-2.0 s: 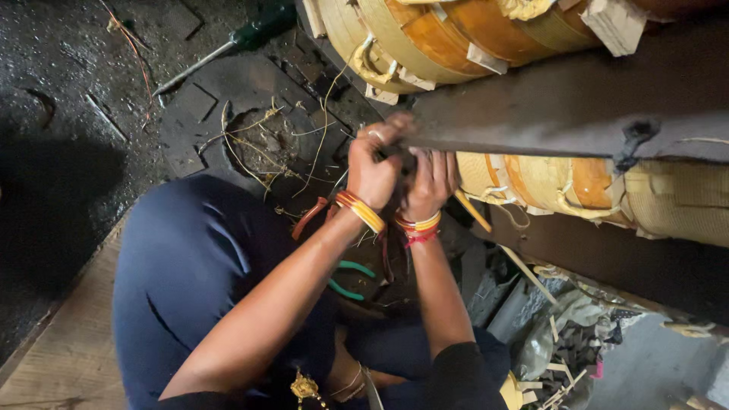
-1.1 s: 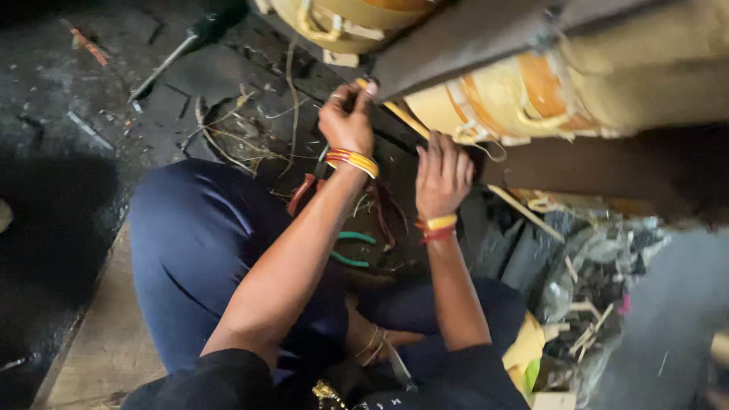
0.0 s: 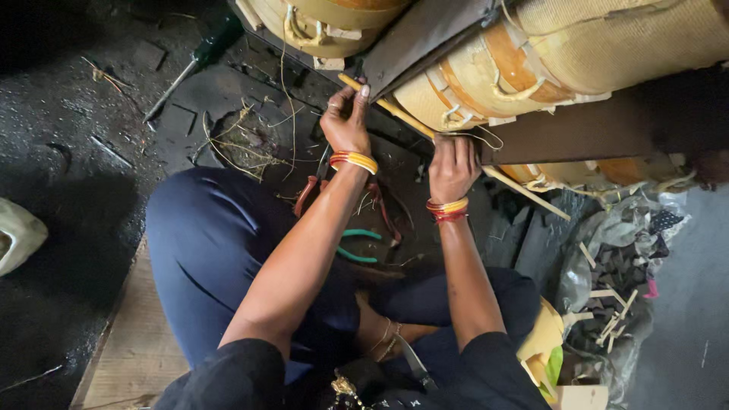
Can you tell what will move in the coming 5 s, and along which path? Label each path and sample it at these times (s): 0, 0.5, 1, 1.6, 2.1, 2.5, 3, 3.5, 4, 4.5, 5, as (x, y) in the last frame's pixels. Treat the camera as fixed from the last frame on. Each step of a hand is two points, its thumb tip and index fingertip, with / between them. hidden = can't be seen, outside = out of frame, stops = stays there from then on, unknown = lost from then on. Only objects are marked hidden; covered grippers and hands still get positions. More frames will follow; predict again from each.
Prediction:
long yellow sleeve tube: (451, 146) (453, 146) (453, 145) (454, 145) (454, 142) (462, 135) (462, 136) (456, 139) (463, 142) (453, 144) (453, 146)
thin pale yellow wire: (292, 105) (292, 105) (292, 105) (292, 105) (292, 105) (292, 105) (350, 107) (376, 116) (402, 124) (380, 124) (383, 124)
left hand: (365, 77)/(358, 77) (364, 73)/(356, 73) (366, 70)/(359, 78) (364, 71)/(356, 73) (368, 73)/(358, 85) (306, 59)/(280, 34) (311, 38)/(302, 33) (334, 35)/(329, 41) (353, 40)/(350, 47) (319, 56)/(317, 47) (364, 76)/(360, 76)
right hand: (439, 136)/(439, 135) (451, 144)/(455, 139) (453, 150)/(454, 133) (456, 155)/(452, 136) (451, 142)/(454, 136) (451, 140)/(458, 135) (447, 140)/(457, 135) (445, 139)/(454, 132) (444, 139)/(453, 134) (440, 139)/(447, 127) (439, 175)/(444, 160)

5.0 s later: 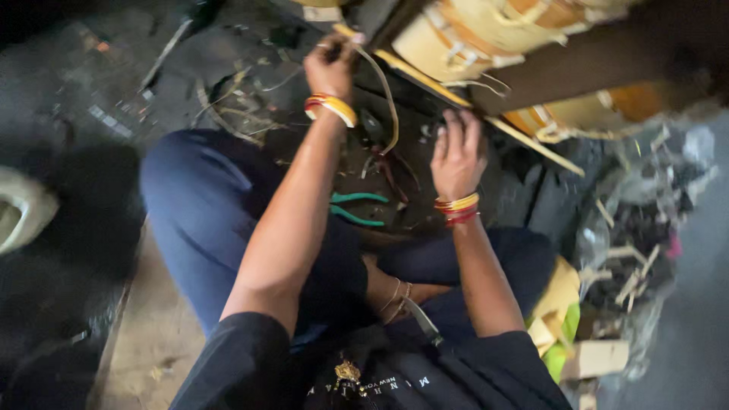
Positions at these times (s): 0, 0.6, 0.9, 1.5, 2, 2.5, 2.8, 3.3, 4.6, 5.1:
long yellow sleeve tube: (458, 100) (444, 104) (439, 101) (449, 98) (449, 95) (451, 94) (459, 98) stops
thin pale yellow wire: (384, 82) (359, 89) (360, 87) (375, 79) (380, 74) (383, 73) (376, 67) (377, 67) (359, 100) (359, 88)
left hand: (359, 27)/(356, 28) (348, 22)/(345, 30) (338, 14)/(338, 22) (343, 17)/(343, 25) (365, 32)/(355, 44) (354, 19)/(346, 26) (330, 17)/(314, 17) (334, 2)/(328, 1) (346, 9)/(331, 5) unknown
right hand: (444, 129)/(449, 112) (453, 104)/(454, 118) (469, 114)/(467, 124) (431, 97)/(447, 80) (441, 90)/(440, 87) (449, 105)/(452, 93) (444, 165)/(441, 152) (437, 185)/(432, 174) (420, 182)/(413, 170) (420, 178)/(414, 169)

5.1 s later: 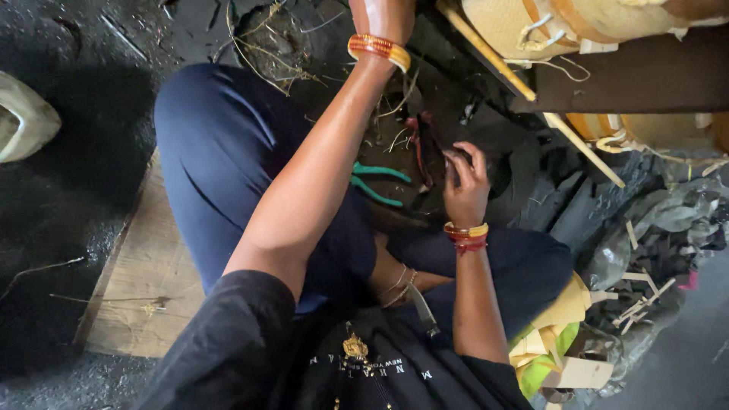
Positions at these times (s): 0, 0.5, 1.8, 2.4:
thin pale yellow wire: (411, 51) (417, 35) (419, 74) (419, 74)
right hand: (451, 163)/(447, 152) (454, 165)/(452, 154) (491, 176)/(499, 172) (483, 168)/(491, 175)

